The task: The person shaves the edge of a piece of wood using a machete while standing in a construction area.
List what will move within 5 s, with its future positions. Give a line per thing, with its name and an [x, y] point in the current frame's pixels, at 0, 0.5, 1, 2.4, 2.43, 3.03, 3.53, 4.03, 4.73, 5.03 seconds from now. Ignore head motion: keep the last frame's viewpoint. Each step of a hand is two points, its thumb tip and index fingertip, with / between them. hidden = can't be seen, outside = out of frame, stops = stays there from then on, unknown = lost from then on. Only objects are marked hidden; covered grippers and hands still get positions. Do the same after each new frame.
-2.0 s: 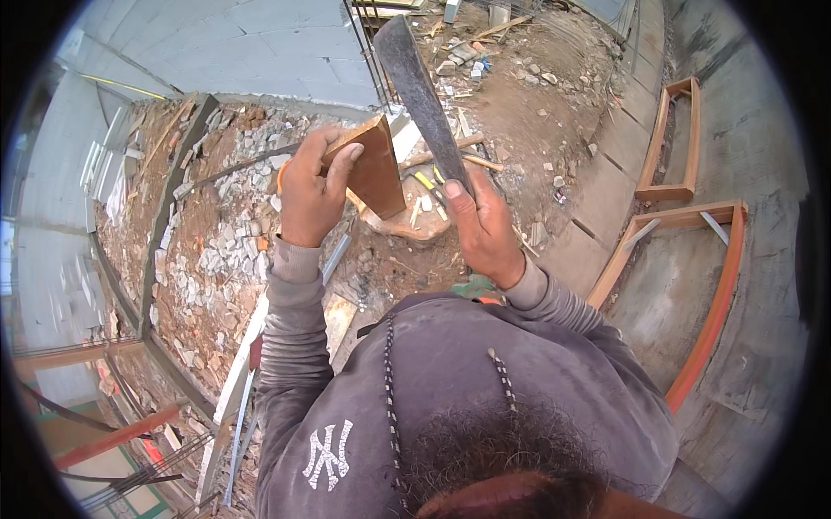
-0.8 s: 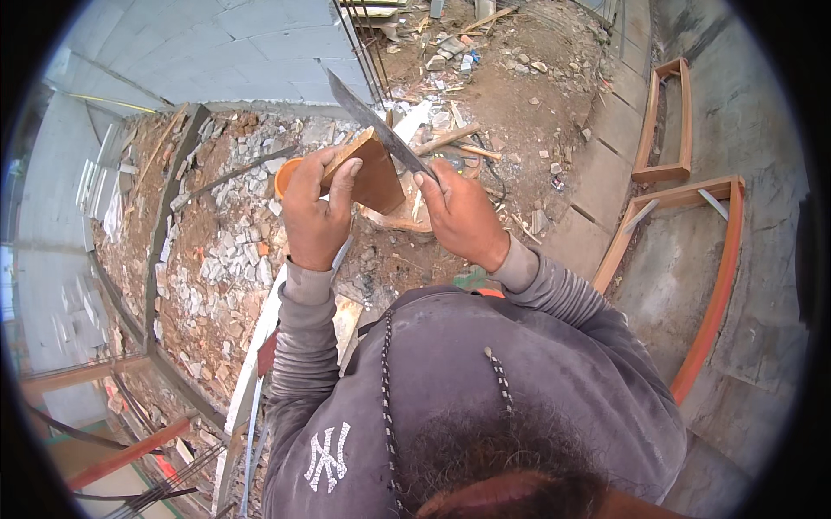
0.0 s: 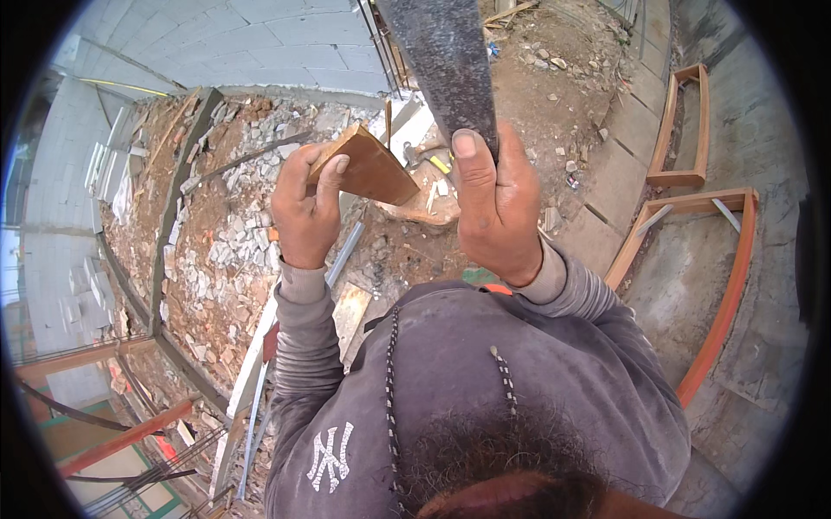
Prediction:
machete: [452, 71] [436, 82] [371, 126] [380, 136] [380, 139] [386, 112] [451, 95] [379, 144] [393, 122] [388, 158]
brown wooden plank: [371, 167] [369, 171] [366, 175] [366, 180] [365, 178] [370, 180] [371, 181] [371, 183] [369, 187] [368, 190]
left hand: [340, 161]/[328, 148] [337, 167]/[328, 156] [344, 172]/[335, 161] [343, 172]/[332, 162] [341, 173]/[331, 163] [341, 180]/[331, 168] unknown
right hand: [457, 156]/[453, 157] [463, 146]/[456, 148] [411, 175]/[421, 174] [406, 180]/[415, 174] [407, 180]/[417, 178] [431, 183]/[433, 181] [436, 180]/[440, 180] [429, 188]/[434, 185] [428, 192]/[430, 193] [419, 195]/[426, 195]

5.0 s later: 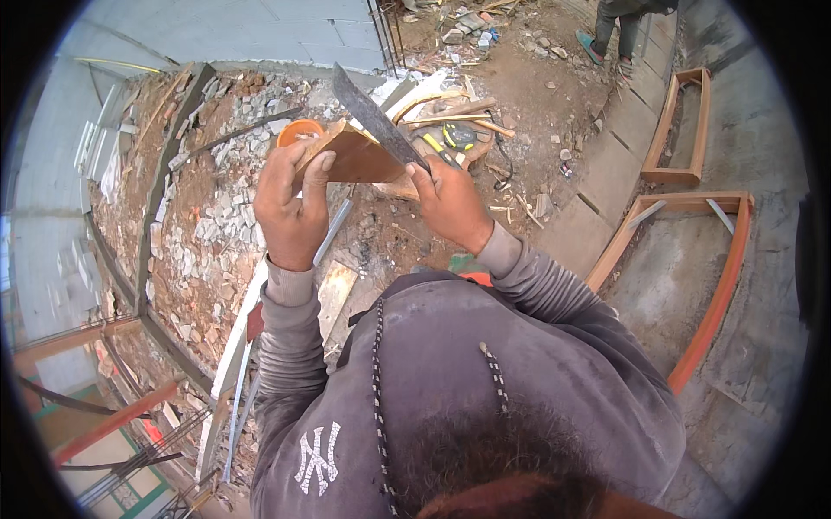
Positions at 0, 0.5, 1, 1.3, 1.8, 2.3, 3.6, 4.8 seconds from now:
machete: [380, 127] [393, 96] [438, 91] [395, 98] [415, 104] [387, 141] [401, 129] [408, 105]
brown wooden plank: [358, 157] [353, 157] [360, 155] [357, 155] [357, 155] [351, 155] [357, 196] [389, 101]
left hand: [326, 154]/[315, 143] [317, 159]/[309, 147] [321, 159]/[312, 146] [321, 158]/[311, 145] [314, 160]/[307, 149] [313, 160]/[305, 148] [331, 161]/[314, 155] [355, 85]/[327, 81]
right hand: [412, 166]/[418, 167] [422, 165]/[421, 167] [429, 165]/[428, 163] [425, 167]/[423, 168] [424, 165]/[421, 171] [410, 173]/[415, 175] [412, 132]/[421, 158] [439, 123]/[440, 132]

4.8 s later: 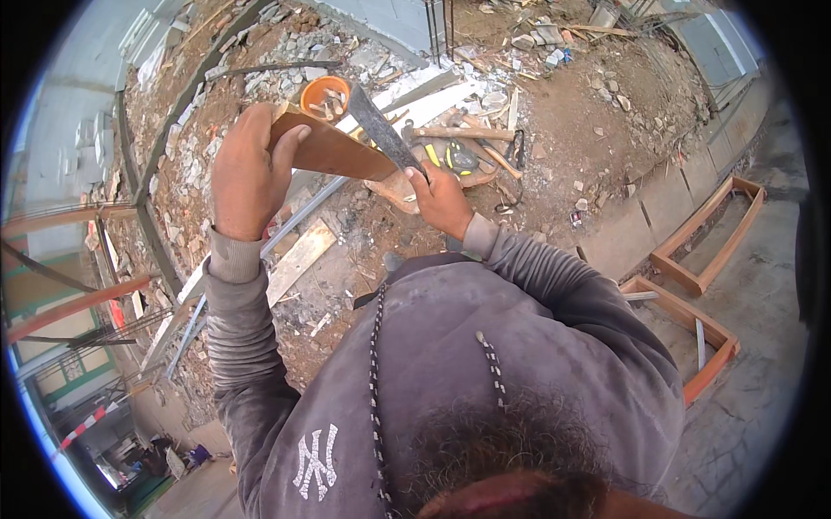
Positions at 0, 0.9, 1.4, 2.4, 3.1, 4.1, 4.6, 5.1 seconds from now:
machete: [386, 135] [353, 139] [369, 119] [357, 144] [364, 155] [367, 157] [370, 142] [377, 155]
brown wooden plank: [335, 151] [304, 171] [302, 176] [295, 178] [292, 180] [282, 184] stops
left hand: [303, 128]/[278, 119] [274, 165]/[248, 158] [273, 171]/[246, 164] [271, 167]/[244, 161] [263, 168]/[238, 158] [251, 177]/[227, 169] [253, 182]/[228, 174] [252, 178]/[227, 168]
right hand: [406, 165]/[411, 170] [379, 172]/[389, 173] [381, 169]/[387, 167] [383, 174]/[395, 176] [383, 174]/[397, 178] [380, 182]/[392, 183] [381, 183]/[395, 189] [390, 188]/[401, 192]

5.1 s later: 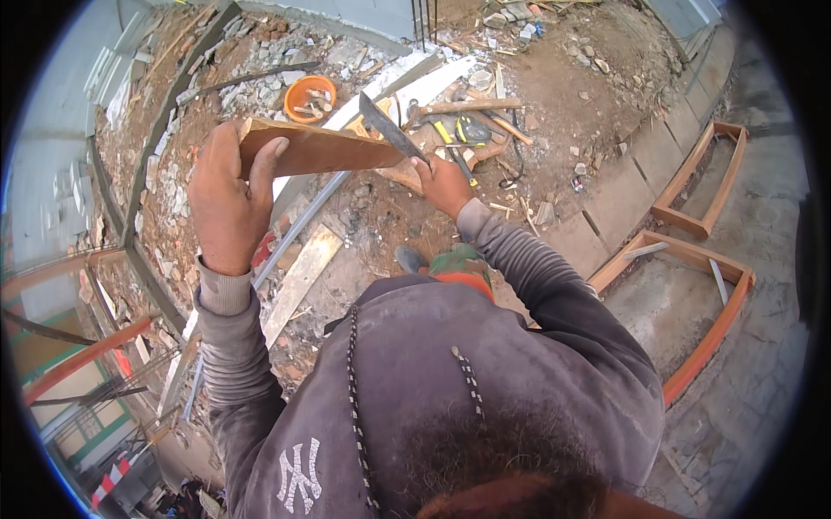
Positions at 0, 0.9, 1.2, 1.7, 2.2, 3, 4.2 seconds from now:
machete: [393, 132] [383, 129] [392, 144] [404, 157] [410, 148] [410, 153] [439, 161]
brown wooden plank: [322, 149] [310, 162] [310, 168] [310, 177] [308, 176] [302, 190] [337, 221]
left hand: [283, 144]/[249, 135] [258, 170]/[236, 166] [255, 184]/[233, 178] [235, 201]/[218, 193] [226, 204]/[208, 200] [225, 226]/[211, 220] [308, 277]/[305, 257]
right hand: [414, 164]/[424, 169] [406, 169]/[413, 170] [413, 176]/[423, 181] [416, 181]/[424, 182] [424, 178]/[432, 179] [422, 173]/[431, 172] [435, 188]/[440, 199]

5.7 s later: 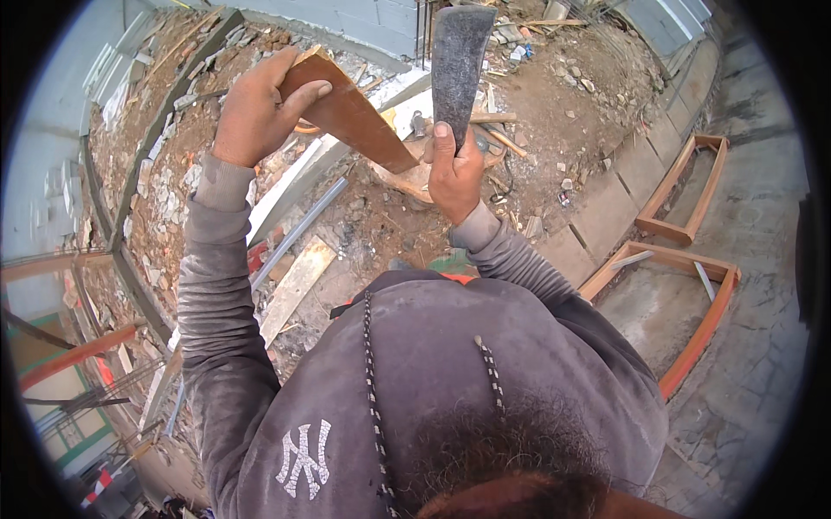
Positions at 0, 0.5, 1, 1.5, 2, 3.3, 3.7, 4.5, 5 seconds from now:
machete: [457, 80] [392, 109] [388, 110] [411, 77] [423, 84] [405, 125] [402, 123] [403, 121] [400, 110]
left hand: [322, 85]/[305, 63] [320, 87]/[301, 67] [324, 100]/[303, 79] [333, 95]/[310, 77] [339, 95]/[319, 74] [344, 99]/[322, 79] [336, 97]/[312, 78] stops
right hand: [434, 139]/[426, 147] [420, 133]/[417, 145] [400, 140]/[408, 151] [414, 138]/[418, 146] [417, 139]/[421, 145] [411, 155]/[421, 170] [411, 154]/[422, 167] [414, 150]/[425, 165] [414, 145]/[421, 153]

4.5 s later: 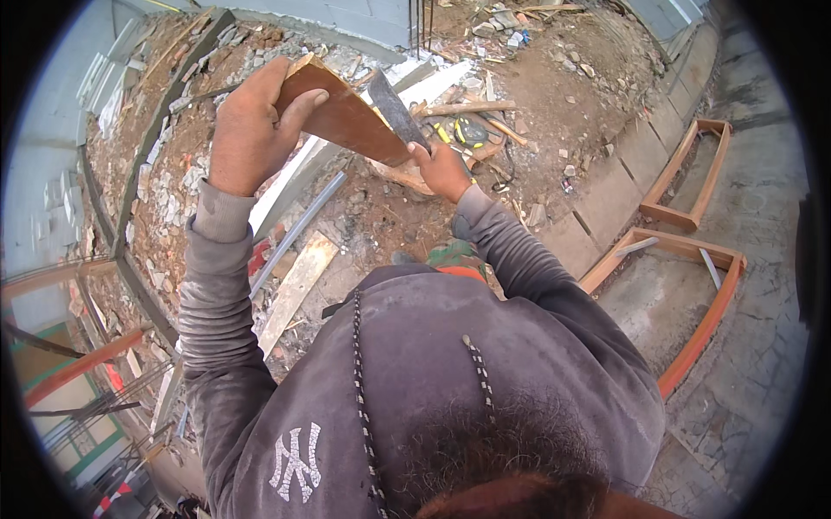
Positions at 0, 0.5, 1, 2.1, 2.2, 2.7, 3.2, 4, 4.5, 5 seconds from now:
machete: [397, 114] [394, 103] [393, 119] [401, 110] [411, 99] [411, 121] [412, 156] [419, 148] [426, 165] [426, 147]
brown wooden plank: [344, 117] [347, 117] [351, 115] [356, 107] [358, 106] [355, 108] [354, 105] [340, 120] [333, 124] [332, 134]
left hand: [322, 93]/[298, 74] [322, 92]/[298, 77] [330, 89]/[305, 74] [329, 88]/[310, 71] [332, 87]/[312, 68] [324, 96]/[305, 76] [322, 100]/[299, 81] [292, 122]/[267, 105] [283, 128]/[260, 111] [284, 140]/[260, 125]
right hand: [410, 143]/[422, 158] [410, 139]/[417, 146] [414, 149]/[425, 160] [415, 152]/[424, 164] [421, 149]/[422, 156] [423, 157]/[424, 156] [418, 170]/[428, 176] [430, 170]/[435, 177] [436, 185]/[443, 192] [435, 183]/[441, 188]

